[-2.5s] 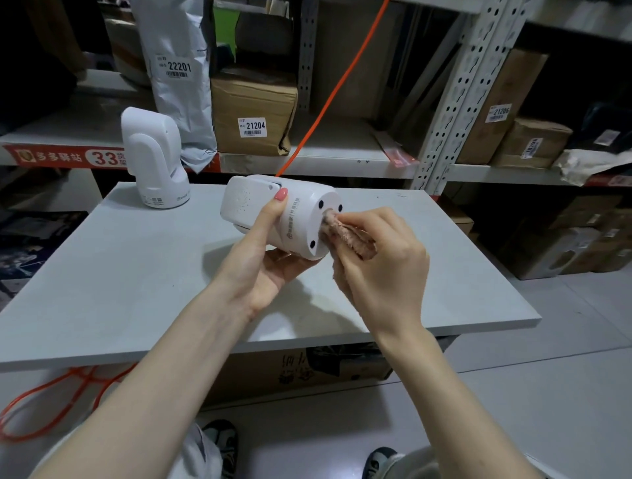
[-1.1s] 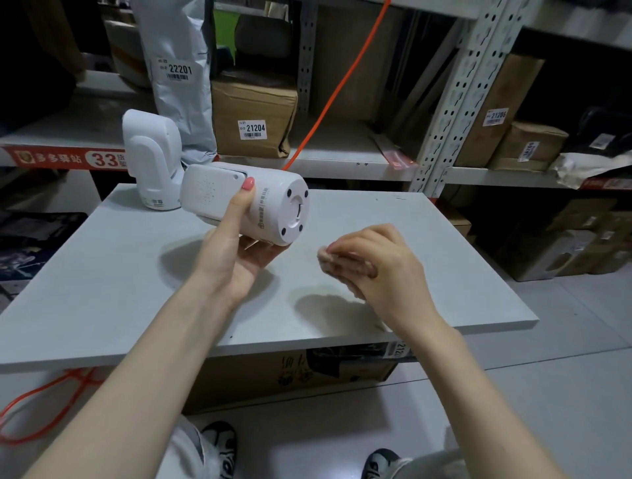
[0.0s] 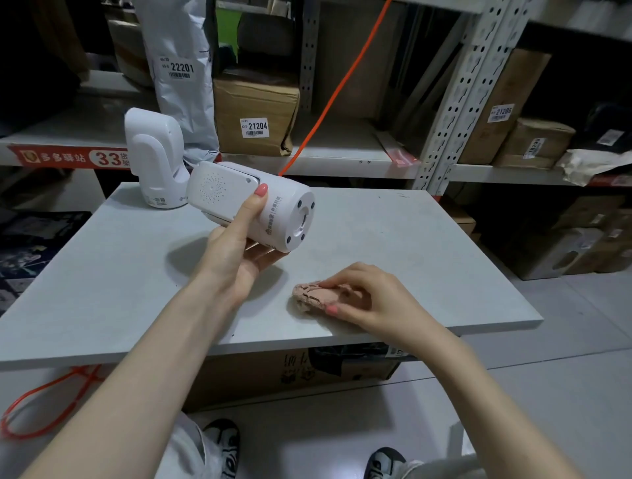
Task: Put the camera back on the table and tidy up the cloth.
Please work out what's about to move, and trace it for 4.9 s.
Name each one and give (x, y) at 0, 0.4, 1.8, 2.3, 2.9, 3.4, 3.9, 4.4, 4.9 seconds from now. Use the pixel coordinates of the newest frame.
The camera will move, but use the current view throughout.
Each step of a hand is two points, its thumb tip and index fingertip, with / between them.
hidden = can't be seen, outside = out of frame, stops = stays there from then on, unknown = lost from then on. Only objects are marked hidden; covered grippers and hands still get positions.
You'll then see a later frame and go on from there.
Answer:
white camera with black screen: (252, 204) (274, 199) (348, 210) (347, 209) (355, 211) (361, 213) (383, 169) (391, 159) (394, 165)
pink cloth: (328, 298) (340, 307) stops
left hand: (267, 192)/(267, 195) (308, 218)/(259, 194) (297, 253)/(314, 205) (310, 183)/(331, 186) (352, 197)/(340, 175) (362, 191)/(349, 196) (384, 144)/(384, 150) (393, 133)/(390, 148) (397, 141)/(391, 152)
right hand: (323, 305)/(317, 283) (339, 243)/(337, 222) (329, 193)/(364, 170) (316, 212)/(373, 178) (361, 193)/(351, 195) (375, 181)/(356, 204) (406, 143)/(386, 154) (406, 129)/(397, 143) (407, 137)/(393, 154)

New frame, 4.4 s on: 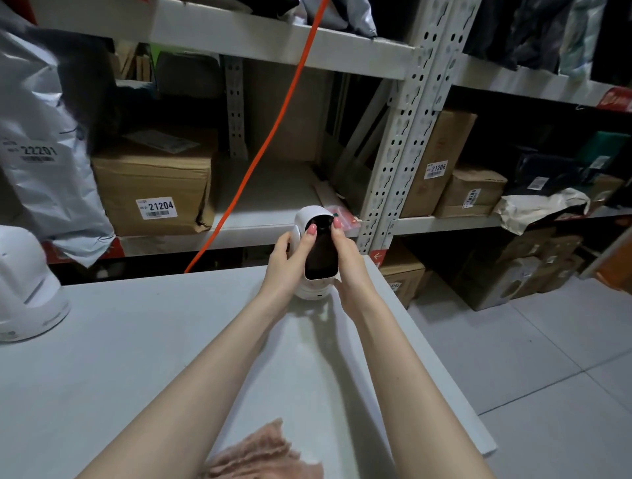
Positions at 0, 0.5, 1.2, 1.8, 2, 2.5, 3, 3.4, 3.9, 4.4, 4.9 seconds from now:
pink cloth: (265, 459) (265, 459) (265, 459) (269, 457) (270, 448) (264, 431) (269, 437) (231, 445) (195, 454) (192, 437) (176, 446)
left hand: (314, 227)/(315, 237) (324, 226)/(321, 232) (300, 320)/(279, 279) outside/(263, 458) outside/(257, 459) (230, 451)/(231, 413) outside/(263, 432) (162, 436)/(159, 408) outside (121, 459)/(95, 464) (120, 454)/(84, 471)
right hand: (329, 222)/(321, 236) (335, 220)/(323, 234) (334, 283)/(344, 274) outside/(266, 470) outside/(271, 466) (269, 461)/(285, 435) (271, 447)/(281, 451) (245, 432)/(240, 404) outside/(224, 468) (222, 436)/(233, 429) outside

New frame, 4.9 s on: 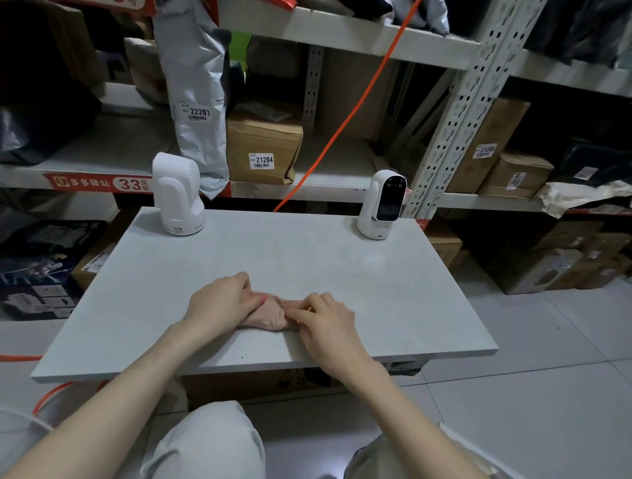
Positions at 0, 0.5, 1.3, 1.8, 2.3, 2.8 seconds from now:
pink cloth: (275, 313) (325, 314) (320, 309) (381, 260) (417, 231) (416, 222)
left hand: (263, 291)/(245, 295) (323, 276)/(333, 278) (310, 319)/(310, 301) (368, 262)/(359, 246) (419, 243)/(415, 229) (426, 240)/(411, 216)
right hand: (305, 321)/(288, 323) (330, 280)/(326, 296) (316, 323)/(316, 286) (390, 257)/(387, 260) (430, 231)/(428, 228) (422, 219)/(427, 213)

